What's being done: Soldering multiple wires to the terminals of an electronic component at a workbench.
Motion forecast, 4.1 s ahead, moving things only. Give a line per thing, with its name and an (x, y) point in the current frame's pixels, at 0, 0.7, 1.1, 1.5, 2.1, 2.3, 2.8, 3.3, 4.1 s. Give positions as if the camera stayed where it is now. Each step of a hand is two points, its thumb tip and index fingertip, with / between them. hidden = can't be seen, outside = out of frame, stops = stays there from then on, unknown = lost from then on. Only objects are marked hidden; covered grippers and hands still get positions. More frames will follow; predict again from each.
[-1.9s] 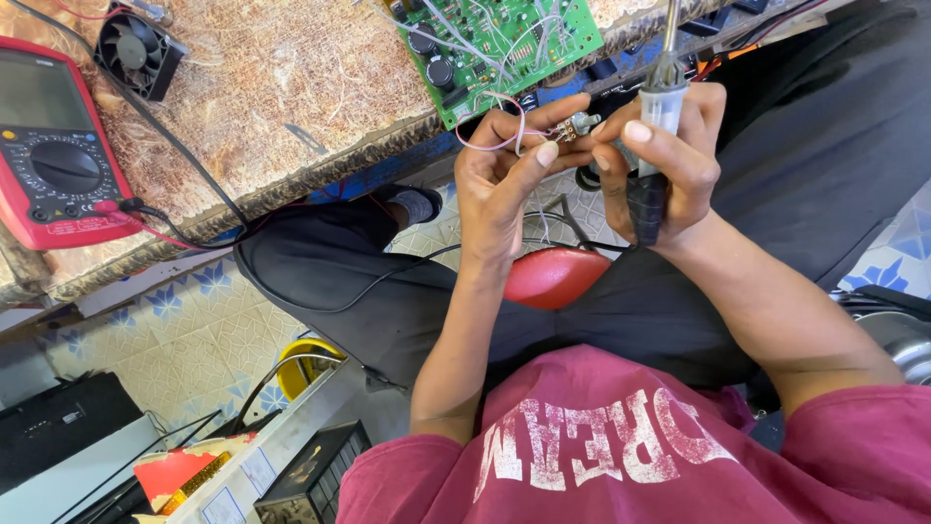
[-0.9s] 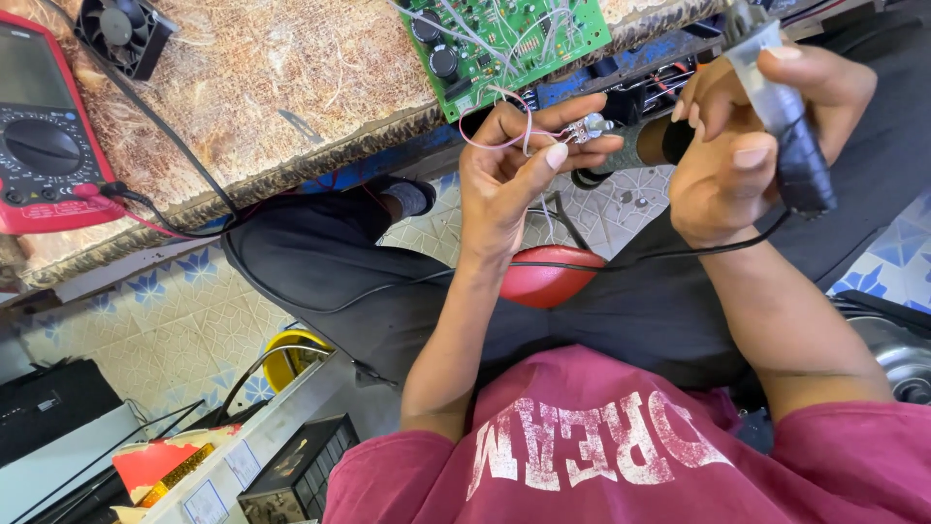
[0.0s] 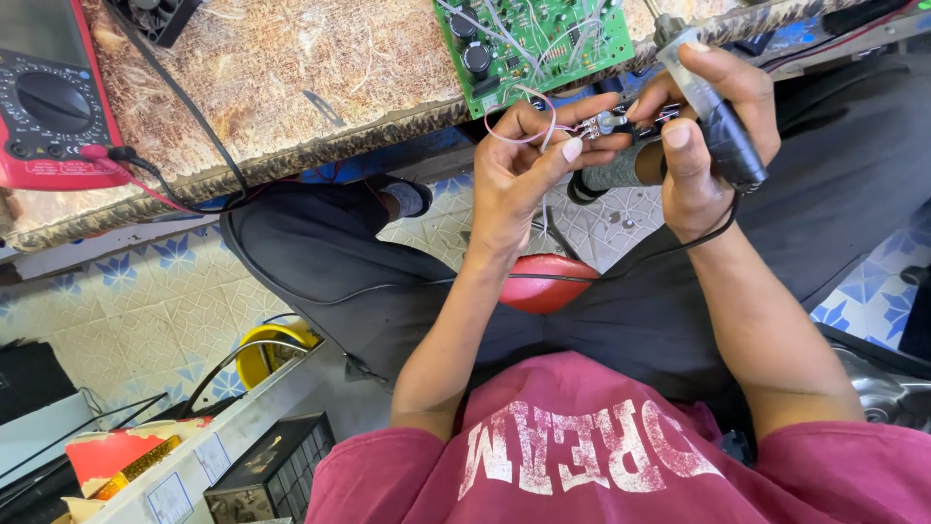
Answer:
soldering iron with grey and black handle: (694, 80) (701, 89) (724, 169) (715, 225) (727, 241) (712, 177) (668, 148) (674, 136) (673, 129)
left hand: (578, 143)/(556, 145) (578, 144)/(557, 150) (576, 144)/(550, 150) (573, 151)/(557, 150) (564, 150)/(545, 153) (575, 157)/(556, 164) (585, 166)/(546, 168) (588, 156)/(548, 164) (595, 157)/(552, 165)
right hand: (679, 129)/(687, 58) (688, 136)/(699, 71) (720, 201)/(741, 183) (741, 273)/(721, 243) (709, 289)/(755, 254) (656, 226)/(671, 202) (609, 159)/(635, 169) (614, 164)/(645, 153) (618, 155)/(639, 148)

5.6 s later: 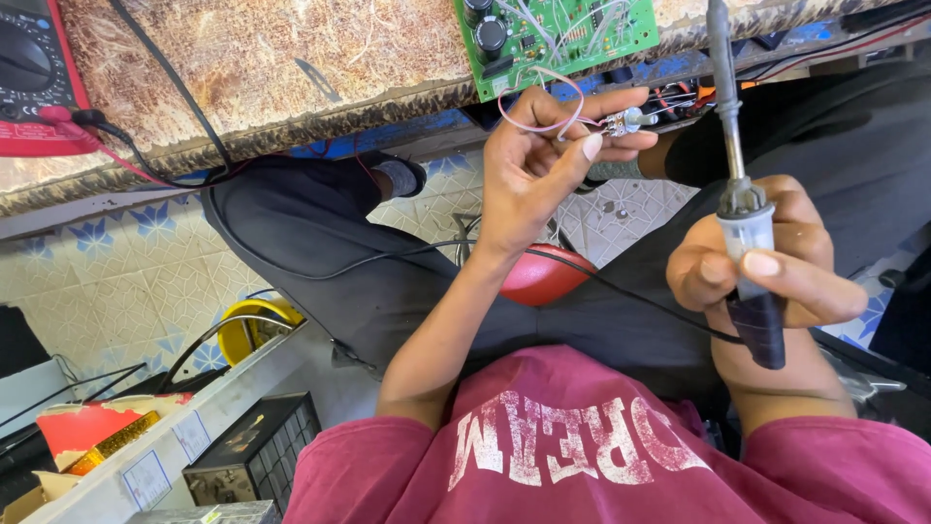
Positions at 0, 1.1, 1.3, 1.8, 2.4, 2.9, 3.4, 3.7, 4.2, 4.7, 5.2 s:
soldering iron with grey and black handle: (746, 230) (718, 255) (718, 255) (701, 253) (688, 254) (667, 251) (667, 248) (709, 230) stops
small metal potentiometer: (624, 122) (609, 108) (605, 107) (596, 106) stops
thin whitish wire: (579, 100) (569, 96) (567, 97) stops
left hand: (594, 138)/(573, 141) (586, 137)/(564, 136) (584, 137)/(562, 136) (575, 128)/(549, 137) stops
right hand: (716, 243)/(772, 250) (705, 302)/(724, 290) (704, 298)/(722, 290) (686, 285)/(705, 282) (678, 278)/(681, 284) (661, 280)/(668, 280) (661, 277)/(666, 275) (720, 267)/(718, 257) (717, 255)/(721, 251) (726, 261)/(738, 248) (727, 253)/(743, 247)

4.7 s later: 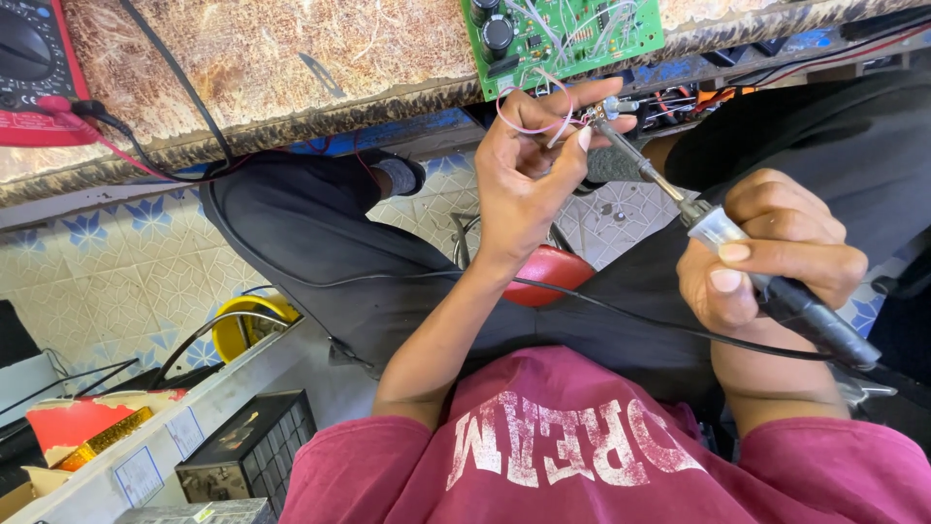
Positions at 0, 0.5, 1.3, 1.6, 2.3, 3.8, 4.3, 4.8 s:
soldering iron with grey and black handle: (714, 229) (715, 228) (725, 227) (729, 227) (731, 222) (716, 169) (702, 202) (700, 241)
small metal potentiometer: (605, 109) (604, 110) (606, 111) (603, 114) (607, 116) (630, 166) (623, 196) (612, 238)
thin whitish wire: (569, 100) (569, 101) (571, 102) (571, 102) (572, 103) (583, 119) (598, 127) (581, 154)
left hand: (583, 133)/(555, 143) (584, 132)/(555, 143) (589, 134)/(560, 145) (584, 134)/(556, 147) (590, 135)/(561, 149) (604, 166)/(599, 160) (590, 177)/(584, 181) (478, 110)/(498, 98)
right hand: (731, 267)/(743, 254) (733, 259)/(747, 253) (746, 257)/(769, 253) (749, 257)/(775, 253) (749, 259)/(775, 244) (680, 202)/(688, 196) (644, 191)/(674, 225) (630, 243)/(637, 243)

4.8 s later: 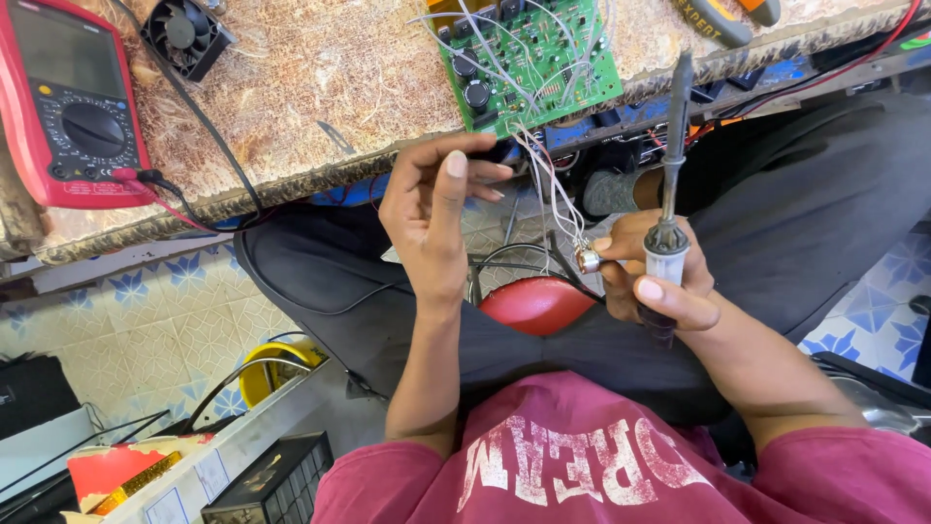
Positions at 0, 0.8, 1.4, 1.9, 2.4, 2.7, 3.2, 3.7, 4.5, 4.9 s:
soldering iron with grey and black handle: (665, 255) (611, 258) (611, 265) (602, 262) (595, 259) (598, 259) (604, 262) (609, 265) (619, 265) (630, 250)
small metal potentiometer: (588, 258) (553, 269) (554, 276) (549, 273) (545, 271) (546, 272) (549, 272) (552, 274) (532, 261) (520, 253)
thin whitish wire: (553, 186) (538, 188) (539, 194) (540, 192) (538, 191) (543, 194) (542, 196) (537, 201) stops
left hand: (453, 156)/(471, 145) (525, 165)/(540, 146) (495, 166)/(541, 160) (507, 159)/(515, 142) (524, 165)/(535, 138) (532, 166)/(545, 156) (538, 179)/(550, 168) (521, 176)/(548, 165) (519, 175)/(547, 163) (525, 187)/(555, 184)
right hand: (603, 261)/(610, 261) (566, 275)/(579, 283) (570, 282)/(585, 290) (567, 285)/(579, 293) (564, 279)/(575, 283) (567, 280)/(577, 282) (568, 284)/(582, 287) (569, 287)/(587, 291) (571, 273)/(589, 268) (568, 260)/(601, 267)

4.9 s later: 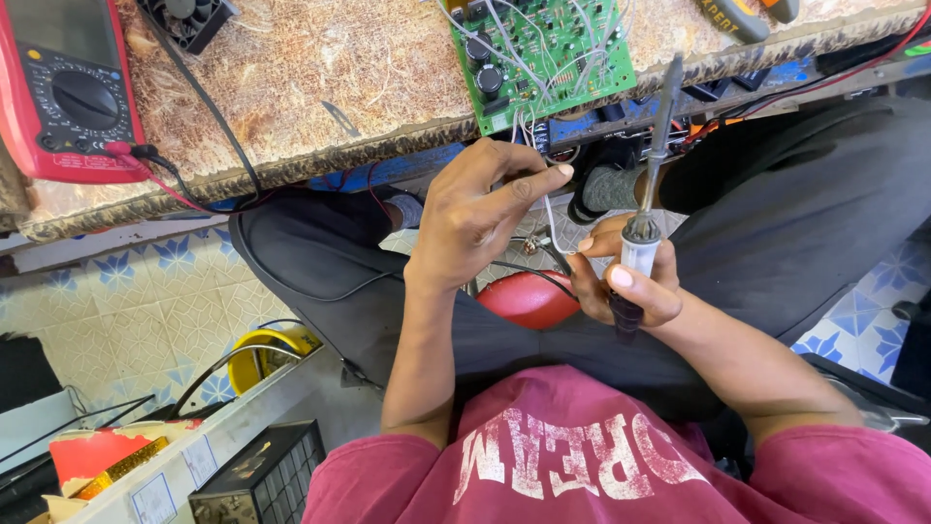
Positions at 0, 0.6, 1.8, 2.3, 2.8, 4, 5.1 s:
soldering iron with grey and black handle: (639, 247) (630, 266) (738, 192) (732, 200) (677, 214) (653, 238) (729, 212)
thin whitish wire: (547, 201) (546, 197) (592, 174) (577, 185) (574, 191) (554, 194) (590, 175)
left hand: (537, 178)/(569, 176) (515, 163)/(525, 147) (535, 132)/(534, 126) (522, 136)/(532, 127) (523, 137)/(531, 133) (531, 140)/(542, 133) (531, 138)/(532, 125)
right hand: (575, 255)/(610, 264) (575, 284)/(585, 272) (662, 236)/(724, 222) (614, 247)/(715, 234) (595, 240)/(660, 250) (584, 252)/(621, 263) (651, 241)/(714, 250)

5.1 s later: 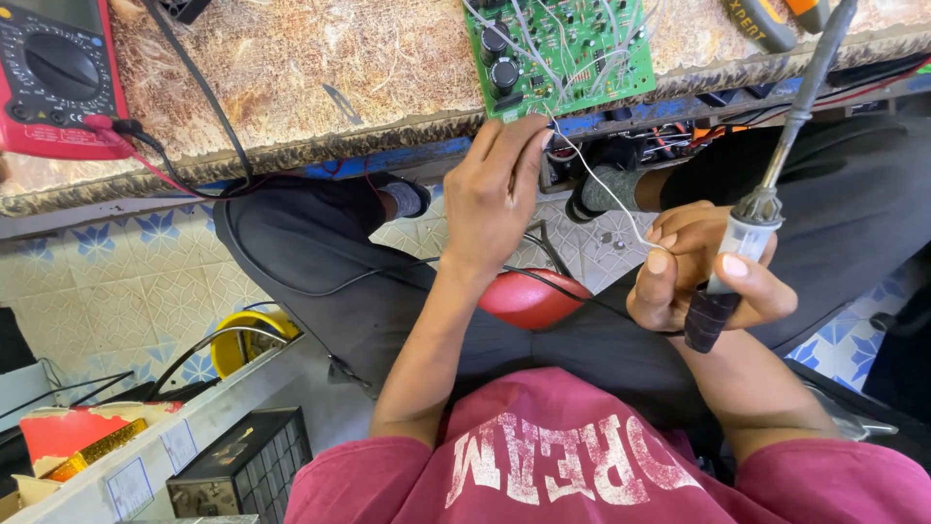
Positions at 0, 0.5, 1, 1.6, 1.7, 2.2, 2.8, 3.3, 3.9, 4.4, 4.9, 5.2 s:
soldering iron with grey and black handle: (749, 233) (750, 232) (736, 231) (716, 231) (711, 231) (702, 238) (693, 241) (701, 235) (703, 220) (706, 223) (828, 153) (767, 185)
thin whitish wire: (601, 180) (603, 183) (592, 187) (585, 192) (586, 192) (586, 192) (587, 195) (608, 177) (619, 164) (614, 178) (645, 155) (634, 160)
left hand: (543, 139)/(544, 124) (592, 184)/(627, 191) (597, 187)/(588, 224) (592, 186)/(575, 225) (590, 186)/(579, 223) (589, 188)/(587, 218) (595, 193)/(564, 234) (628, 225)/(625, 252) (633, 241)/(614, 252) (632, 256)/(613, 263) (596, 225)/(583, 235) (480, 177)/(473, 166)
right hand: (665, 256)/(732, 271) (668, 261)/(733, 265) (662, 265)/(722, 265) (655, 266)/(708, 262) (656, 266)/(705, 262) (647, 268)/(695, 268) (639, 270)/(685, 271) (647, 266)/(690, 268) (648, 258)/(694, 252) (650, 260)/(694, 252) (746, 195)/(806, 181) (701, 226)/(752, 220)

